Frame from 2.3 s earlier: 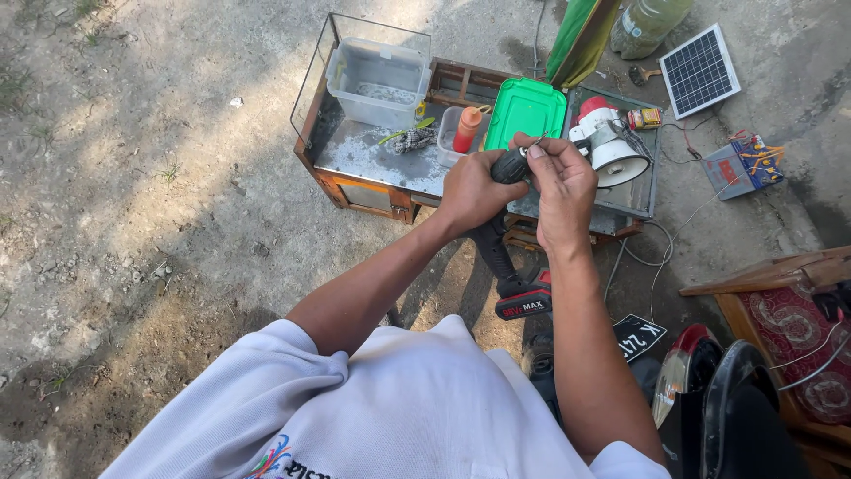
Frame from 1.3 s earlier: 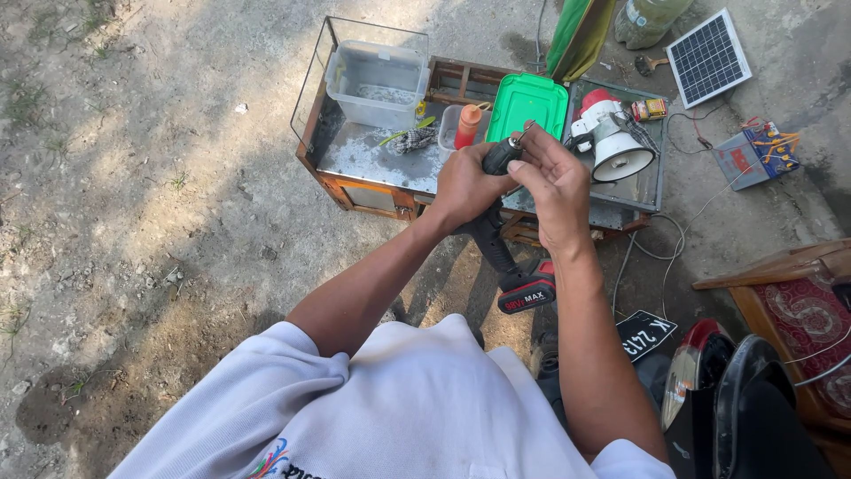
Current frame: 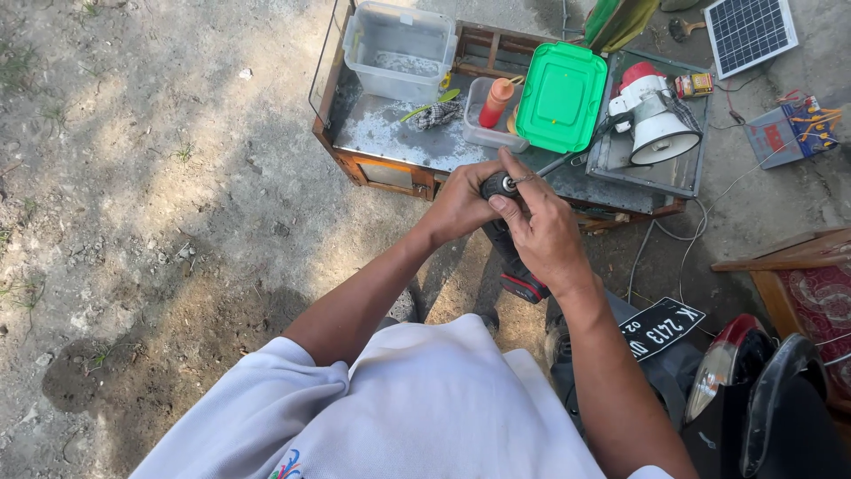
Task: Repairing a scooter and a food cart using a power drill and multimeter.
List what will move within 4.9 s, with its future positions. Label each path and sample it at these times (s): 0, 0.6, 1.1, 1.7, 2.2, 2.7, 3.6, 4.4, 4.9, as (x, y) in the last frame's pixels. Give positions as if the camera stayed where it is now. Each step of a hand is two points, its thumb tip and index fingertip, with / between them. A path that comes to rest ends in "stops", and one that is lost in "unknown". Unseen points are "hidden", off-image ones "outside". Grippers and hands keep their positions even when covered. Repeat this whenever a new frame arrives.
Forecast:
black and red cordless drill: (508, 242) (479, 242) (419, 241) (422, 218) (411, 222) (417, 209) (535, 117) (539, 107) (518, 93)
orange-capped sauce squeeze bottle: (496, 102) (496, 102) (496, 102) (496, 102) (496, 102) (496, 102) (496, 102) (496, 69) (409, 28)
left hand: (517, 206)/(517, 181) (492, 197)/(489, 176) (434, 198)/(445, 173) (426, 168)/(423, 159) (423, 175)/(421, 169) (421, 151)/(415, 142) (509, 52)/(502, 65) (505, 78)/(493, 51) (417, 37)/(409, 9)
right hand: (490, 197)/(504, 149) (461, 186)/(477, 164) (416, 170)/(418, 141) (393, 154)/(402, 135) (385, 156)/(390, 140) (385, 137)/(396, 129) (507, 128)/(543, 101) (516, 105)/(527, 109) (498, 91)/(503, 104)

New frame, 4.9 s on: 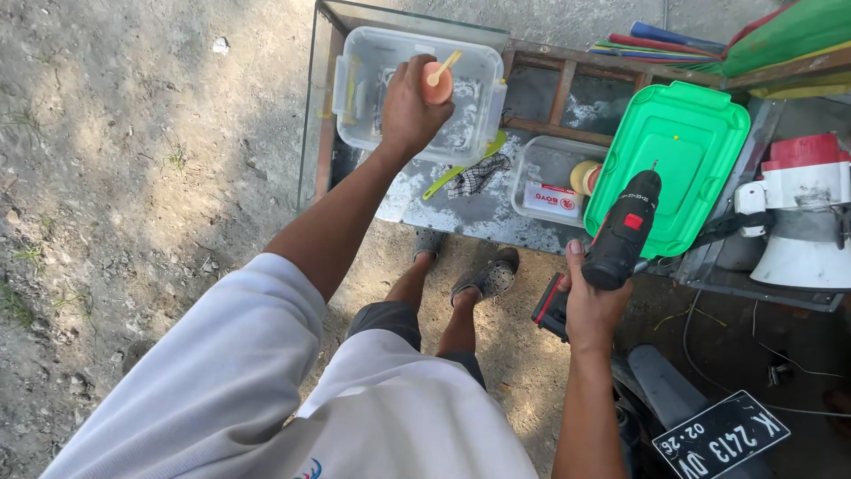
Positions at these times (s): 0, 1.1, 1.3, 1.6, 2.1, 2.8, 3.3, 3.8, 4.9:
black and red cordless drill: (605, 253) (680, 335) (689, 332) (665, 295) (637, 275) (620, 254) (612, 225) (597, 193) (588, 184)
orange-capped sauce squeeze bottle: (435, 84) (458, 91) stops
green plastic lid: (669, 168) (664, 166) (643, 151) (410, 78) (356, 83) (381, 98) stops
left hand: (449, 105)/(434, 64) (612, 192)/(597, 183) (584, 172)/(582, 169) (370, 136)/(374, 125) (343, 136)/(338, 129) (551, 233)/(561, 184) (559, 220)/(534, 212) (560, 220)/(535, 211) (525, 171)/(514, 145)
right hand: (573, 247)/(579, 260) (642, 320)/(659, 312) (654, 319)/(685, 302) (630, 287)/(635, 284) (603, 276)/(613, 261) (599, 252)/(597, 252) (590, 225)/(590, 225) (579, 193)/(575, 197) (569, 182)/(569, 184)

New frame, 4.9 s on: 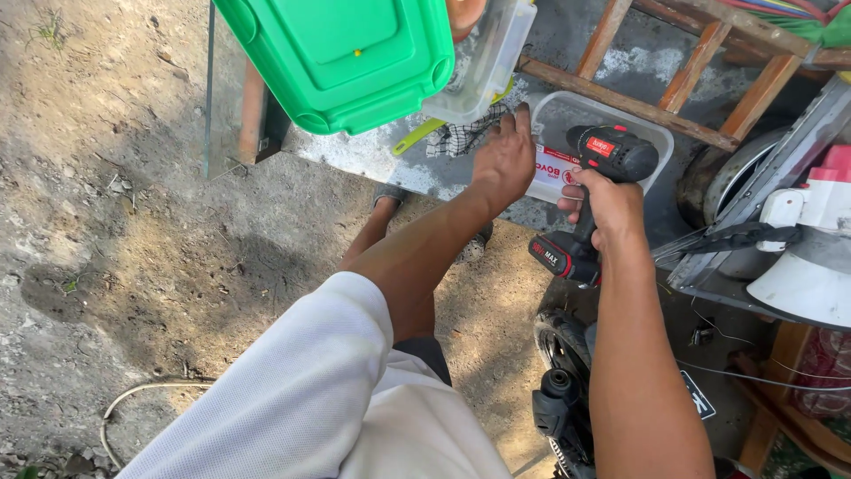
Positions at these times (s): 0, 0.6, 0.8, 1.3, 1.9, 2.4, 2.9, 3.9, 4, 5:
black and red cordless drill: (601, 176) (600, 178) (601, 180) (596, 191) (593, 194) (591, 196) (599, 191) (593, 180) stops
right hand: (579, 171)/(577, 170) (570, 182)/(573, 184) (572, 184)/(573, 186) (569, 190)/(568, 193) (563, 192)/(562, 197) (562, 195)/(561, 198) (570, 193)/(573, 196) stops

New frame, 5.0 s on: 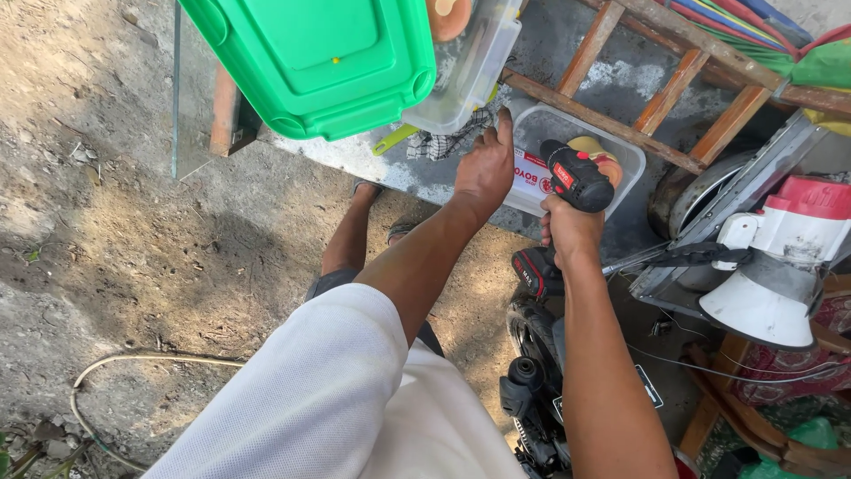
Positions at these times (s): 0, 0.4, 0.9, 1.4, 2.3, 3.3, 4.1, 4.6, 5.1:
black and red cordless drill: (569, 197) (569, 192) (562, 189) (569, 200) (631, 317) (592, 271) (564, 217) (574, 218) (571, 215)
white BOYO plastic packet: (531, 178) (531, 178) (531, 178) (531, 178) (543, 184) (439, 206) (505, 234) (511, 225) (515, 225)
left hand: (500, 155)/(498, 109) (502, 154)/(497, 109) (496, 152)/(492, 109) (498, 158)/(490, 108) (527, 196)/(536, 154) (441, 208)/(436, 181) (515, 197)/(502, 222) (505, 188)/(505, 205) (511, 189)/(511, 208)
right hand: (546, 202)/(547, 204) (546, 199)/(547, 201) (547, 206)/(548, 210) (539, 202)/(540, 211) (607, 304)/(613, 294) (568, 274)/(569, 275) (551, 236)/(573, 223) (565, 239)/(578, 227) (564, 239)/(577, 227)

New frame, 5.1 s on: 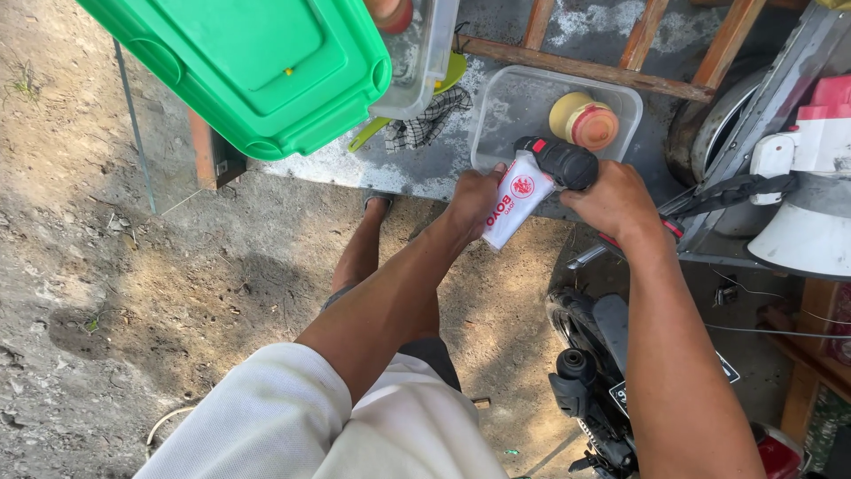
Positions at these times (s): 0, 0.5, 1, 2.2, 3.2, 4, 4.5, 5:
black and red cordless drill: (569, 174) (584, 166) (580, 160) (567, 162) (566, 159) (563, 153) (641, 209) (579, 276)
white BOYO plastic packet: (515, 200) (517, 201) (523, 210) (528, 209) (531, 208) (532, 207) (519, 211) (388, 233)
left hand: (502, 163)/(507, 183) (507, 166)/(502, 169) (512, 175)/(467, 153) (519, 177)/(463, 152) (524, 175)/(466, 153) (524, 181)/(479, 156) (514, 178)/(456, 158) (378, 182)/(406, 198)
right hand: (567, 201)/(579, 186) (576, 195)/(590, 194) (575, 188)/(586, 173) (571, 180)/(582, 178) (573, 179)/(581, 171) (571, 177)/(578, 168) (611, 228)/(615, 229) (550, 271)/(557, 266)

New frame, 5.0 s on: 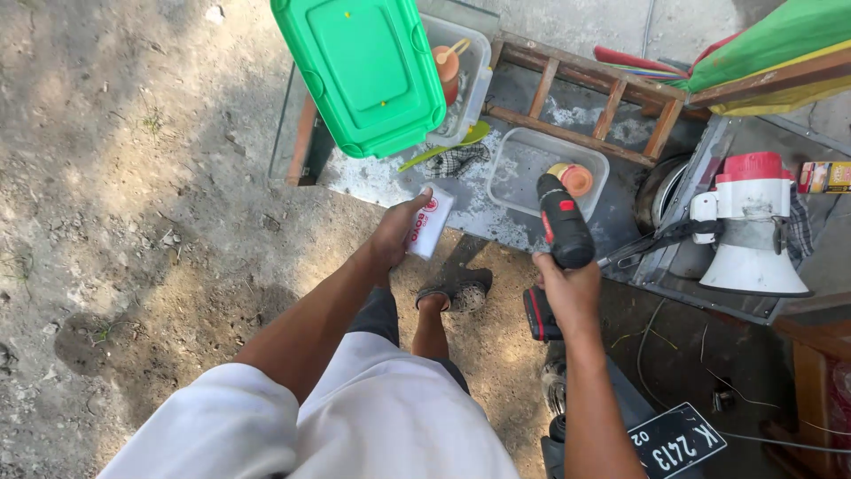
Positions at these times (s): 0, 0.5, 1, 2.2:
black and red cordless drill: (562, 239) (444, 206) (459, 183) (465, 188)
white BOYO plastic packet: (427, 221) (364, 163) (420, 182) (526, 124)
left hand: (426, 186)/(441, 205) (373, 172)/(363, 142) (422, 191)/(420, 159) (521, 112)/(527, 99)
right hand: (543, 251)/(548, 250) (438, 241)/(472, 196) (433, 209)/(468, 179) (506, 248)/(528, 236)

